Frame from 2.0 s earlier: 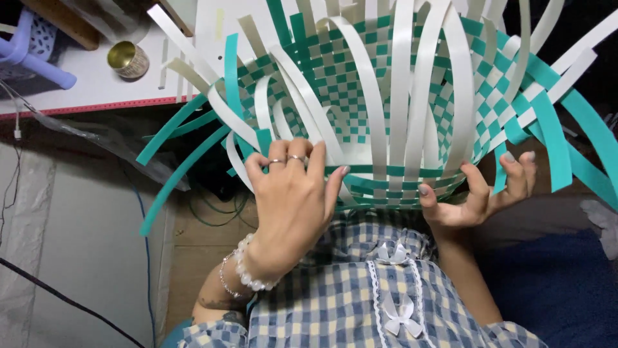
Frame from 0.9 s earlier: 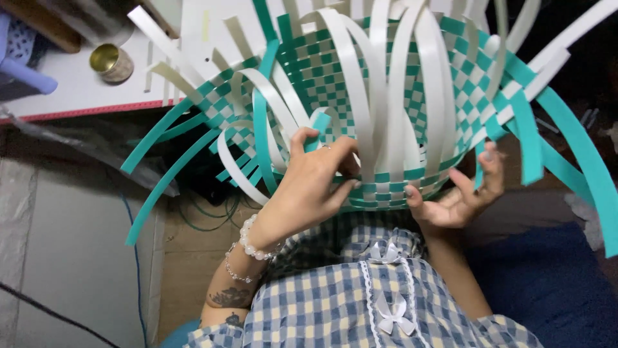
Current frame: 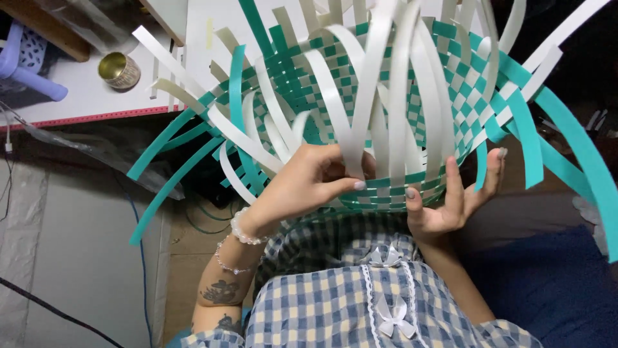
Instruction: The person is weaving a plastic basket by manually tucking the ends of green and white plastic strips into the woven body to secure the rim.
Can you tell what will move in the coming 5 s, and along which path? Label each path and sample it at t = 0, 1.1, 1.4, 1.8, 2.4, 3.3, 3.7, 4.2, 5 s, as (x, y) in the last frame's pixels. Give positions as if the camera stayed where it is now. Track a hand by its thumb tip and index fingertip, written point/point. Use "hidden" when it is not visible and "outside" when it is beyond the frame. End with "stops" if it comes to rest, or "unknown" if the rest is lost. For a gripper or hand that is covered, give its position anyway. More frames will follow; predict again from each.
green and white woven plastic basket: (359, 118) (343, 118) (345, 117) (342, 122) (348, 117) (348, 118) (347, 116) (362, 116) (362, 115)
left hand: (366, 183)/(370, 167) (334, 159)/(320, 152) (348, 170)/(331, 161) (349, 176)/(352, 174) (390, 167)/(380, 166) (340, 206)/(334, 205) (334, 197)/(327, 203) (339, 190)/(333, 190) (342, 184)/(337, 185)
right hand: (408, 189)/(448, 156) (405, 170)/(437, 134) (404, 167)/(433, 142) (402, 173)/(427, 151) (406, 185)/(467, 180) (418, 172)/(454, 155) (428, 164)/(450, 150) (446, 168)/(474, 145) (438, 195)/(461, 169)

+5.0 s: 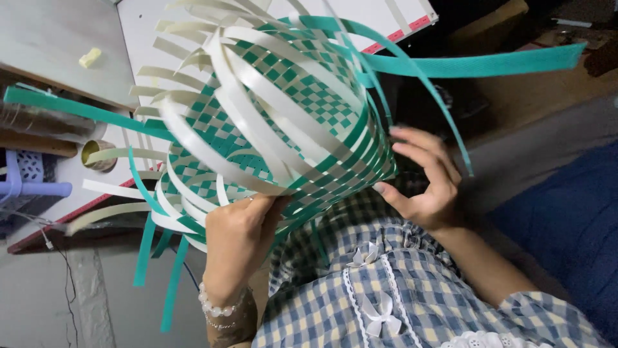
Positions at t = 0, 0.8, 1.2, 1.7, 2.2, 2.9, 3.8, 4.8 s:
green and white woven plastic basket: (280, 126) (261, 135) (254, 141) (260, 148) (257, 134) (263, 125) (246, 136) (244, 143)
left hand: (284, 199)/(281, 202) (305, 224)/(292, 227) (302, 225)/(295, 220) (291, 242)/(311, 235) (271, 214)/(277, 211) (278, 192)/(276, 196) (292, 208)/(279, 218) (293, 216)/(302, 205)
right hand: (377, 181)/(394, 145) (368, 153)/(370, 153) (339, 176)/(360, 147) (358, 154)/(377, 143) (352, 179)/(371, 129) (345, 197)/(387, 128) (376, 160)/(388, 162) (318, 198)/(319, 175)

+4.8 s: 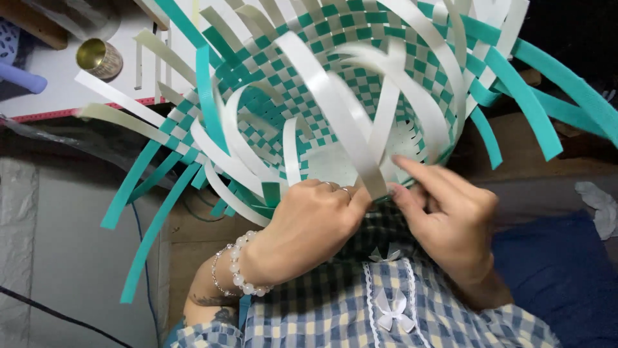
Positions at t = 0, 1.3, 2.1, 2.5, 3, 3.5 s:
green and white woven plastic basket: (328, 106) (334, 99) (346, 90) (341, 88) (335, 89) (339, 96)
left hand: (346, 196)/(361, 188) (353, 195)/(348, 184) (369, 159)/(382, 134) (361, 155)/(373, 136) (430, 154)/(387, 143) (451, 154)/(430, 144)
right hand: (394, 186)/(401, 163) (397, 139)/(410, 124) (387, 162)/(461, 129) (393, 166)/(449, 138) (382, 175)/(427, 140) (452, 151)/(478, 128)

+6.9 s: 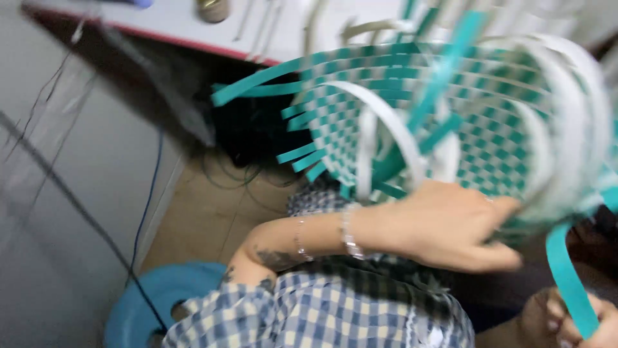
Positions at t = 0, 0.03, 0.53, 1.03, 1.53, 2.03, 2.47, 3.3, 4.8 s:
green and white woven plastic basket: (454, 135) (449, 133) (462, 139) (461, 140) (467, 140) (458, 136) (463, 137) (471, 135) (457, 128)
left hand: (519, 260)/(501, 217) (520, 265)/(500, 217) (489, 235)/(518, 200) (467, 223)/(447, 205) (466, 226)/(525, 211) (507, 223)/(536, 206) (539, 223)/(556, 213) (539, 216)/(547, 197) (486, 206)/(482, 198)
right hand: (599, 337)/outside (584, 323)/(576, 338) unknown

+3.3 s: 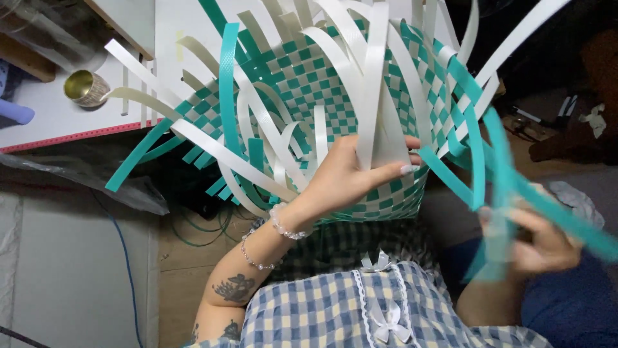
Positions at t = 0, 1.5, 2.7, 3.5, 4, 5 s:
green and white woven plastic basket: (328, 121) (313, 120) (320, 118) (303, 123) stops
left hand: (408, 168)/(417, 144) (368, 177)/(365, 171) (363, 168)/(374, 171) (359, 170)/(351, 150) (353, 187)/(366, 157) (238, 218)/(220, 216)
right hand: (493, 210)/(505, 210) (459, 162)/(455, 159) (437, 158)/(429, 159) (430, 154)/(427, 159) (418, 157)/(411, 156) (351, 197)/(415, 137)

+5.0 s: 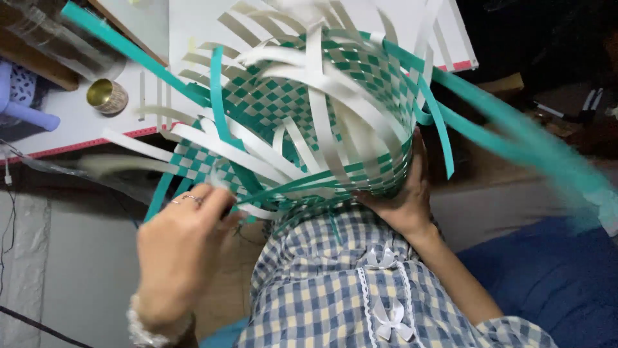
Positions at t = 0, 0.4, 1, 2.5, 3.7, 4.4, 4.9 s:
green and white woven plastic basket: (309, 121) (316, 116) (314, 114) (302, 126) (293, 133) (292, 132) (297, 129)
left hand: (242, 213)/(224, 211) (379, 190)/(331, 129) (383, 161)/(378, 114) (376, 145)/(370, 131) (381, 157)/(398, 139) (380, 141)/(385, 122) (382, 152)/(378, 137)
right hand: (355, 193)/(419, 132) (353, 197)/(417, 140) (362, 192)/(390, 135) (427, 141)/(453, 135) (469, 139)/(470, 140) (397, 164)/(410, 134) (388, 130)/(392, 121)

